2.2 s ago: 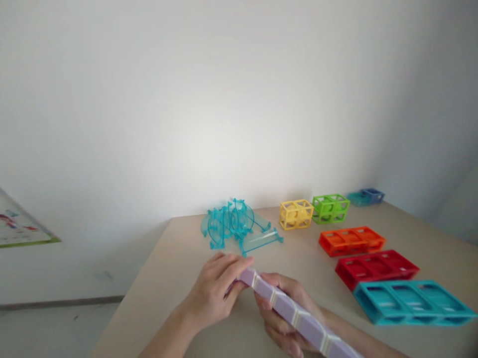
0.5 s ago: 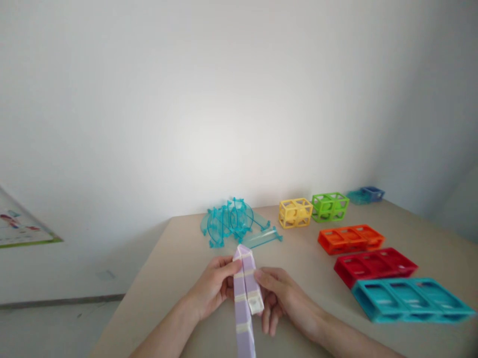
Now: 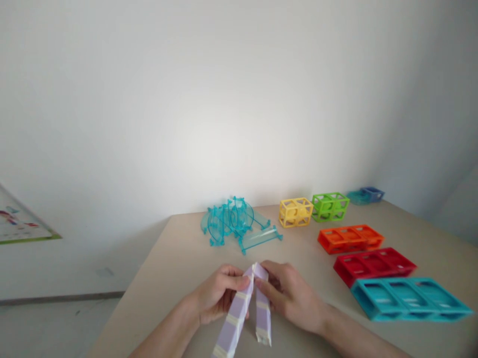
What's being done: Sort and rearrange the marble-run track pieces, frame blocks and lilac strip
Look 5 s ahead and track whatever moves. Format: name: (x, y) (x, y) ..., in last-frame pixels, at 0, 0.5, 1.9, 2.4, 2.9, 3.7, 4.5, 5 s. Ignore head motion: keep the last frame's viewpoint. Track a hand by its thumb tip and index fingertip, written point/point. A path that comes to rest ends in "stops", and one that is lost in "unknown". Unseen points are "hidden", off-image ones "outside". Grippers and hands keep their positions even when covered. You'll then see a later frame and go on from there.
lilac segmented strip: (236, 318) (236, 314) (224, 257) (196, 251) (158, 270) (221, 269) (241, 250) (247, 186)
right hand: (256, 279)/(261, 290) (264, 271)/(253, 263) (257, 279)/(257, 288) (254, 273)/(254, 291) (254, 282)/(251, 303) (267, 300)/(267, 335) (261, 258)/(255, 251) (268, 166)/(265, 169)

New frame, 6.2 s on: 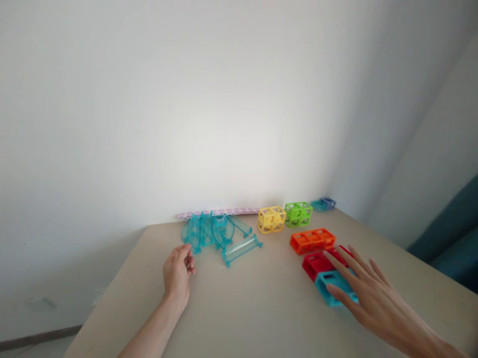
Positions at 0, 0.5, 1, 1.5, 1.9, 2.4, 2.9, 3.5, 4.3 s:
turquoise frame block: (340, 287) (332, 272) (334, 270) (334, 270) (334, 270) (338, 274) (375, 313) (346, 293) (337, 300)
red frame block: (325, 263) (315, 251) (316, 252) (316, 252) (316, 252) (317, 256) (348, 286) (328, 303) (316, 302)
orange frame block: (313, 241) (312, 238) (303, 240) (303, 240) (303, 240) (304, 243) (329, 270) (308, 307) (299, 325)
yellow frame block: (272, 220) (272, 220) (272, 220) (276, 221) (292, 225) (295, 226) (307, 253) (278, 334) (262, 339)
green frame block: (293, 215) (293, 215) (288, 216) (290, 213) (307, 214) (312, 217) (312, 228) (266, 282) (257, 288)
green frame block: (305, 214) (305, 214) (297, 216) (298, 209) (312, 221) (324, 214) (309, 236) (271, 310) (261, 314)
left hand: (192, 246)/(189, 249) (193, 247)/(190, 250) (195, 247)/(192, 252) (196, 247)/(193, 252) (198, 247)/(195, 253) (198, 247)/(195, 252) (204, 252)/(203, 258) (262, 343)/(273, 316) (227, 340)/(263, 329)
right hand: (328, 286)/(322, 254) (319, 259)/(314, 238) (296, 220)/(288, 205) (289, 224)/(282, 213) (305, 223)/(298, 216) (308, 234)/(305, 227) (332, 273)/(316, 253) outside/(298, 343) (293, 334)/(250, 311)

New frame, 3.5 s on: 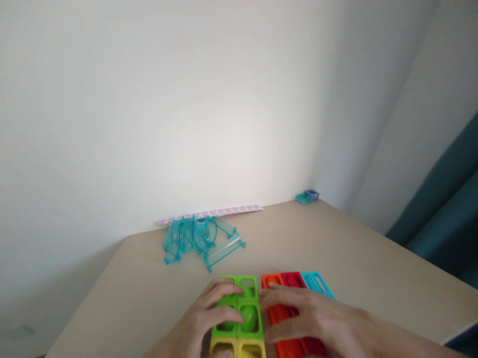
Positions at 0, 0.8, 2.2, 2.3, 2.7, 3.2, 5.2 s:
turquoise frame block: (319, 289) (309, 298) (297, 290) (297, 290) (297, 290) (298, 280) (264, 309)
red frame block: (299, 303) (287, 304) (275, 284) (275, 284) (275, 284) (275, 322) (241, 313)
orange frame block: (278, 310) (268, 331) (254, 292) (254, 292) (254, 292) (253, 314) (218, 321)
yellow frame block: (238, 349) (229, 355) (174, 324) (186, 321) (188, 314) (184, 310) (181, 347)
green frame block: (238, 288) (229, 295) (133, 314) (148, 310) (156, 301) (161, 291) (190, 296)
green frame block: (240, 318) (232, 324) (224, 297) (219, 298) (214, 317) (210, 330) hidden
left hand: (232, 355)/(247, 323) (199, 354)/(237, 337) (137, 327)/(134, 315) (151, 324)/(150, 309) (157, 327)/(163, 296) (153, 314)/(171, 280) (198, 304)/(206, 278)
right hand: outside/(268, 350) (266, 338)/(222, 321) (253, 327)/(220, 288) (249, 336)/(215, 291) (247, 346)/(207, 324) (257, 310)/(235, 288) (237, 276)/(230, 278)

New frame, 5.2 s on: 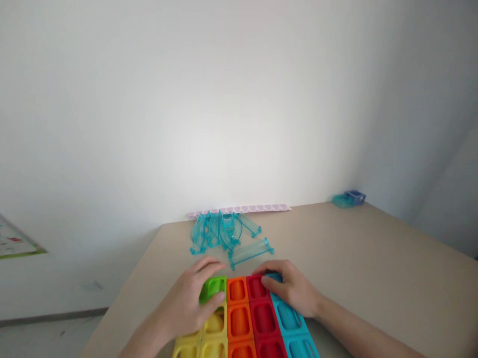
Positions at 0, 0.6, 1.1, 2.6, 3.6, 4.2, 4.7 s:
turquoise frame block: (291, 320) (285, 318) hidden (272, 287) (272, 287) (272, 287) (283, 326)
red frame block: (264, 318) (259, 319) hidden (251, 282) (251, 282) (251, 282) (256, 322)
orange frame block: (240, 320) (235, 323) hidden (231, 280) (231, 280) (231, 280) (237, 300)
yellow frame block: (205, 336) (197, 341) (199, 341) (196, 343) (191, 336) (183, 340) (184, 344)
green frame block: (214, 289) (206, 292) (205, 290) (202, 291) (191, 287) (191, 289) (192, 295)
left hand: (221, 299)/(229, 274) (214, 292)/(227, 282) (212, 299)/(220, 278) (186, 317)/(193, 302) (182, 312)/(183, 300) (180, 313)/(188, 293) (178, 321)/(196, 287)

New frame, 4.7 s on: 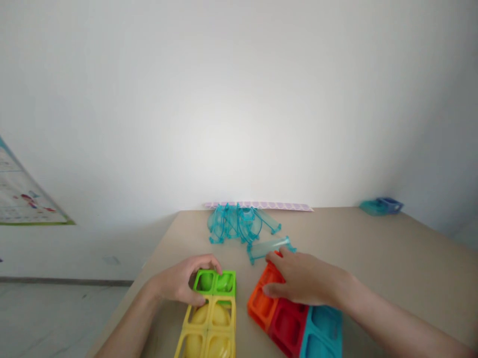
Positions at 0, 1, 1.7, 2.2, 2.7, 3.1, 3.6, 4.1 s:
clear teal straight track: (270, 248) (270, 248) (270, 248) (270, 248) (266, 257) (276, 253) (292, 234) (285, 229)
turquoise frame block: (323, 333) (289, 329) (251, 298) (233, 288) (237, 296) (249, 259) (236, 258) (236, 259)
red frame block: (289, 323) (307, 307) (276, 306) (254, 298) (257, 306) (262, 299) (253, 295) (253, 297)
orange frame block: (264, 296) (320, 293) (302, 315) (278, 312) (280, 316) (284, 307) (276, 301) (277, 302)
yellow frame block: (208, 329) (211, 338) outside outside outside (257, 357) (274, 351) (267, 351)
green frame block: (215, 283) (194, 302) (203, 344) (194, 350) (213, 336) hidden hidden hidden
left hand: (202, 306)/(219, 276) (201, 315)/(215, 271) (211, 327)/(223, 273) (199, 327)/(202, 284) (235, 339)/(241, 283) outside/(280, 292) outside/(275, 286) (268, 350)/(273, 285)
right hand: (268, 289)/(270, 269) (295, 262)/(301, 272) (318, 292)/(300, 261) (284, 297)/(274, 280) (292, 270)/(277, 254) (294, 249)/(294, 257) (307, 239)/(310, 248) (303, 236)/(300, 244)

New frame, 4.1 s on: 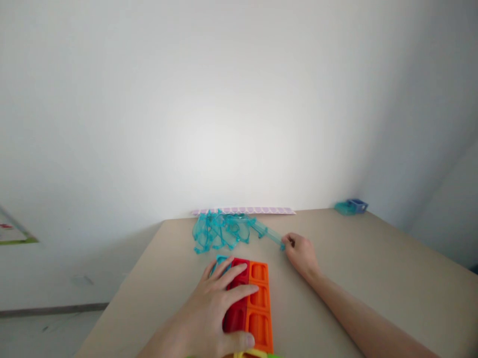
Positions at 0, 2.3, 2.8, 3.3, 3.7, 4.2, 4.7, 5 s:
turquoise frame block: (221, 265) (207, 284) (204, 284) (204, 302) (204, 303) (206, 302) (253, 301) (250, 304)
red frame block: (238, 300) (228, 282) (225, 280) (226, 283) (227, 285) (228, 289) (275, 293) (271, 292)
orange frame block: (260, 303) (249, 294) (247, 292) (246, 273) (249, 287) (251, 291) (299, 295) (292, 286)
yellow frame block: (252, 354) outside outside (222, 349) stops
green frame block: hidden outside outside (189, 340) stops
green frame block: hidden outside outside hidden hidden hidden hidden (342, 333)
left hand: (253, 353)/(257, 288) outside/(272, 357) outside (213, 261)/(226, 263) (268, 268)/(277, 261) (266, 262)/(277, 261) (266, 264)/(277, 263) (267, 277)/(275, 260)

